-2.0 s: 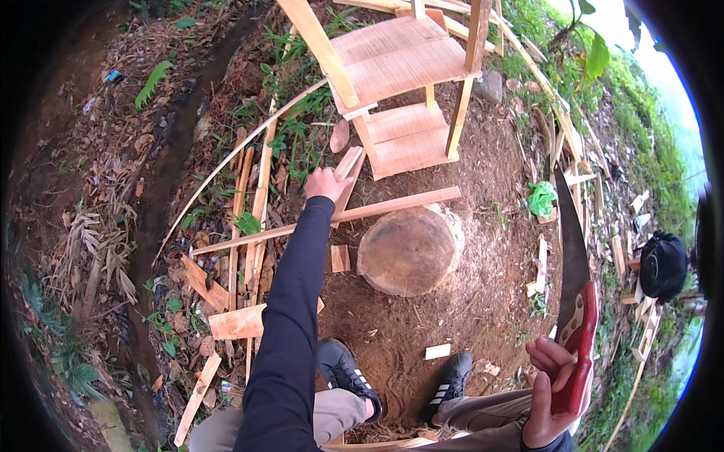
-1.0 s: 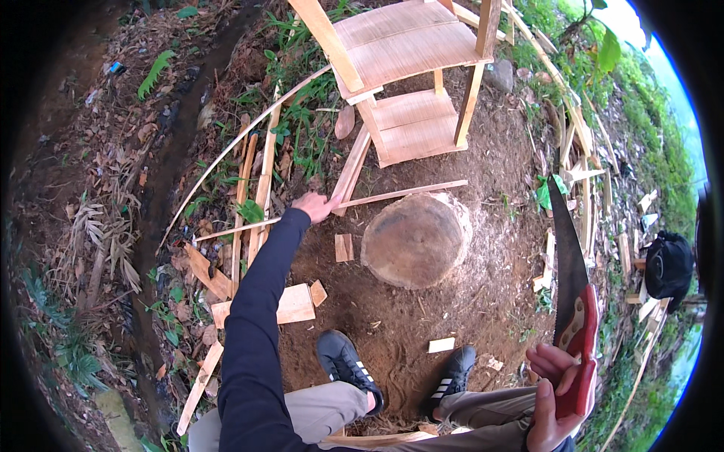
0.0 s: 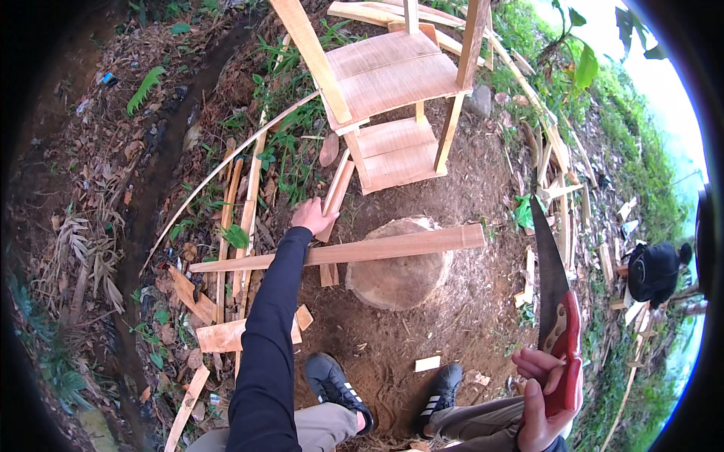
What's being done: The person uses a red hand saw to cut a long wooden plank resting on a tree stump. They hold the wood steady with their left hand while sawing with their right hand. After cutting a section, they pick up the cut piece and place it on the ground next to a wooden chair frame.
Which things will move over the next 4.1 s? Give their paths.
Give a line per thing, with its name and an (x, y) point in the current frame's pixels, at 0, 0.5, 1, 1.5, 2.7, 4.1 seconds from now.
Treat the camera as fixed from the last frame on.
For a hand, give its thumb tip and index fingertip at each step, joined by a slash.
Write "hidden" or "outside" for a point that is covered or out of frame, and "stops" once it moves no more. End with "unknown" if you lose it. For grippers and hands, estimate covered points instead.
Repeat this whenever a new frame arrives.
red-handled hand saw: (557, 303) (554, 304) (549, 303) (560, 315) (479, 360) (478, 354)
bunch of short wooden strips: (336, 194) (334, 196) (333, 203) (316, 187) (319, 317) (318, 333)
left hand: (338, 215)/(317, 203) (319, 216)/(314, 208) (337, 220)/(320, 208) (311, 203)/(298, 193) (336, 333)/(326, 335) (333, 331)/(332, 336)
right hand: (530, 382)/(570, 331) (528, 385)/(564, 336) (526, 386)/(558, 340) (529, 390)/(549, 388) (496, 334)/(478, 335) (521, 325)/(504, 326)

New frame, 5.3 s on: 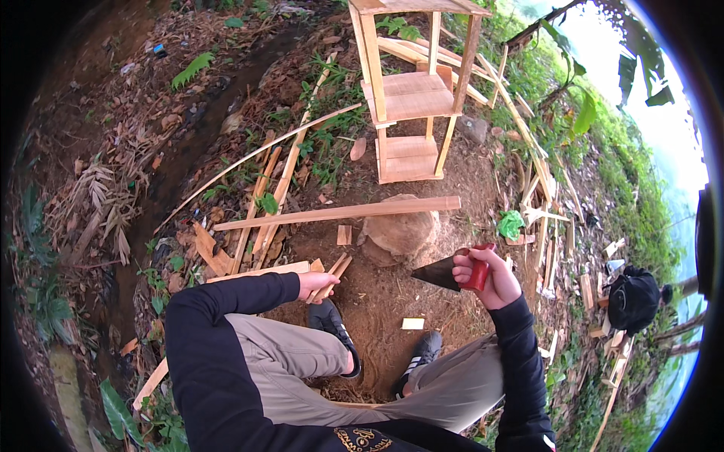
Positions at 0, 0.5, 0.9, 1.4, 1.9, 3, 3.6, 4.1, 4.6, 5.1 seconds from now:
bunch of short wooden strips: (330, 279) (330, 280) (328, 279) (329, 279) (328, 280) (297, 261) (328, 180) (353, 159) (393, 163) (393, 163)
left hand: (338, 281)/(336, 284) (337, 281)/(335, 286) (335, 276)/(334, 283) (334, 276)/(333, 284) (335, 278)/(334, 284) (288, 263)/(280, 256) (323, 191)/(321, 187) (351, 173)/(342, 162) (320, 196)/(311, 185) (271, 286)/(274, 264)
right hand: (478, 252)/(467, 253) (477, 252)/(465, 254) (477, 252)/(464, 254) (476, 252)/(464, 253) (477, 252)/(464, 254) (476, 255)/(465, 257) (468, 258)/(459, 259) (470, 263)/(464, 264) (475, 269)/(468, 270) (460, 273)/(457, 278)

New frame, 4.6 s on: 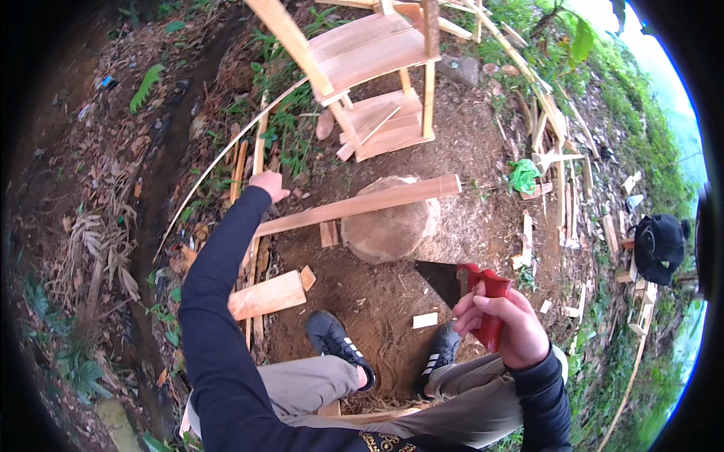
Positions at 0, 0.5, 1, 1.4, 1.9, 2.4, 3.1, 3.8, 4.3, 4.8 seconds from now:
red-handled hand saw: (466, 287) (444, 295) (436, 292) (440, 301) (440, 310) (442, 312) (442, 323) (443, 323) (444, 304) (450, 313)
long narrow wooden plank: (346, 207) (346, 207) (346, 207) (346, 207) (346, 207) (313, 204) (107, 133) (206, 277) stops
wide wooden board: (256, 299) (256, 299) (252, 303) (251, 293) (300, 298) (299, 317) (299, 317) (304, 313) (306, 307) (296, 282)
left hand: (288, 195)/(275, 185) (265, 303)/(262, 278) (287, 311)/(281, 271) (278, 302)/(270, 261) (319, 243)/(314, 205) (308, 215)/(305, 201) (107, 157)/(101, 141) (314, 322)/(301, 278) (327, 314)/(313, 276) (309, 289)/(277, 249)
right hand: (483, 299)/(473, 298) (463, 304)/(460, 307) (453, 314)/(452, 302) (449, 327)/(456, 325) (446, 336)/(462, 339) (445, 341)/(461, 336) (444, 353)/(466, 342) (450, 361)/(468, 347) (452, 336)/(471, 334) (449, 344)/(475, 340)

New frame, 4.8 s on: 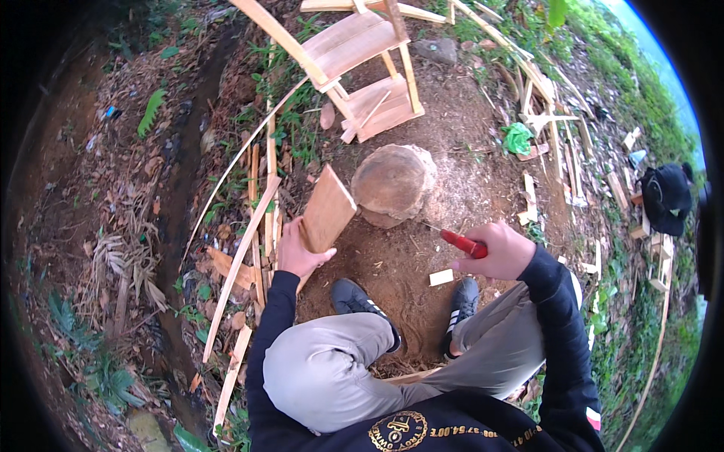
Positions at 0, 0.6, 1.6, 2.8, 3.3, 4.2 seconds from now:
wide wooden board: (318, 226) (390, 161) (382, 172) (377, 182) stops
left hand: (332, 252)/(300, 220) (371, 214)/(373, 152) (391, 188)/(365, 151) (415, 169)/(383, 141) (382, 175)/(389, 144) (305, 280)/(295, 276)

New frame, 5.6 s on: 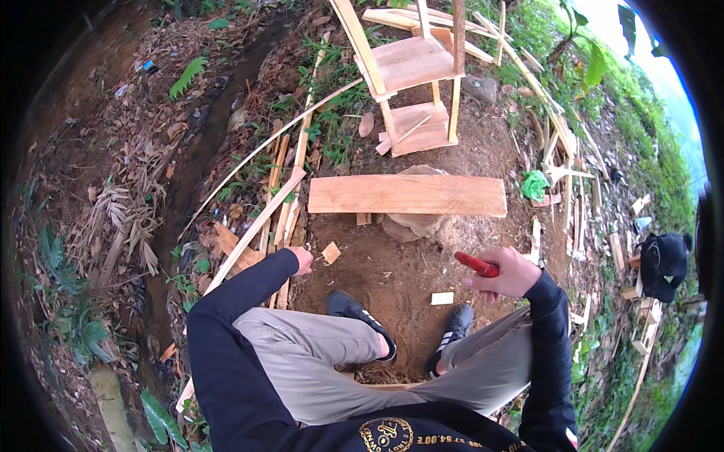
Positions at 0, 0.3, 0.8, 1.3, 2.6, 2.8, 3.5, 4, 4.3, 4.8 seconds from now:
red-handled hand saw: (466, 260) (466, 259) (467, 259) (468, 259) (474, 245) stops
small pale wood block: (442, 298) (442, 298) (442, 298) (442, 298) (443, 309) (444, 291) (438, 163) (501, 147) stops
left hand: (308, 275)/(302, 267) (313, 276)/(305, 269) (314, 275)/(304, 270) (315, 261)/(307, 256) (436, 308)/(436, 300) (421, 316)/(424, 307) (417, 162)/(415, 161) (418, 177)/(406, 163) (423, 213)/(409, 176) (424, 215)/(408, 172)
right hand: (467, 283)/(484, 283) (469, 282)/(487, 284) (470, 282)/(487, 284) (469, 281)/(488, 284) (472, 262)/(487, 271) stops

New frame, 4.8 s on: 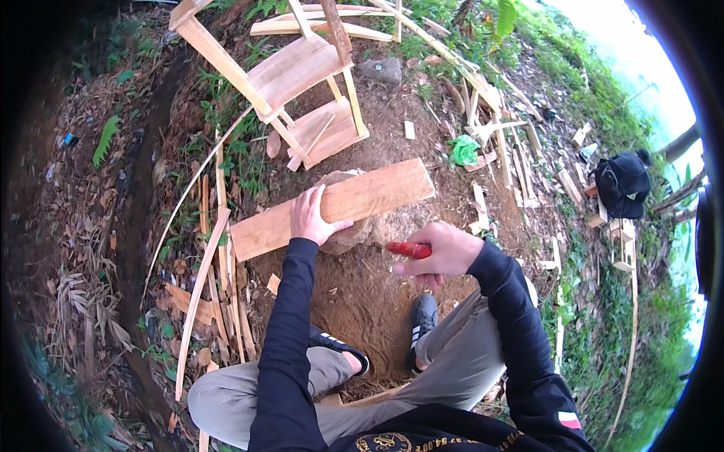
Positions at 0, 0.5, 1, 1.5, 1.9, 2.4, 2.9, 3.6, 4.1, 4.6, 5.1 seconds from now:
red-handled hand saw: (398, 249) (399, 246) (398, 246) (404, 249) (404, 247) (404, 247) (404, 247) (403, 246) (405, 245) (422, 255) (421, 320)
wide wooden board: (334, 207) (332, 206) (333, 207) (327, 210) (334, 216) (333, 215) (334, 214) (319, 210) (316, 213) (321, 211) (338, 207)
left hand: (350, 223)/(322, 184) (331, 232)/(305, 188) (338, 231)/(308, 187) (343, 230)/(306, 193) (351, 222)/(313, 196) (322, 186)/(306, 169) (343, 246)/(311, 192) (300, 249)/(286, 205) (328, 240)/(296, 194) (342, 230)/(314, 190) (361, 203)/(337, 176)
right hand: (399, 268)/(422, 271) (401, 266)/(424, 269) (401, 265)/(421, 268) (409, 265)/(426, 270) (410, 264)/(424, 267) (408, 264)/(426, 267) (409, 264)/(425, 266) (407, 264)/(426, 267) (411, 264)/(431, 267) (434, 280)/(447, 275) (437, 347)/(439, 354)

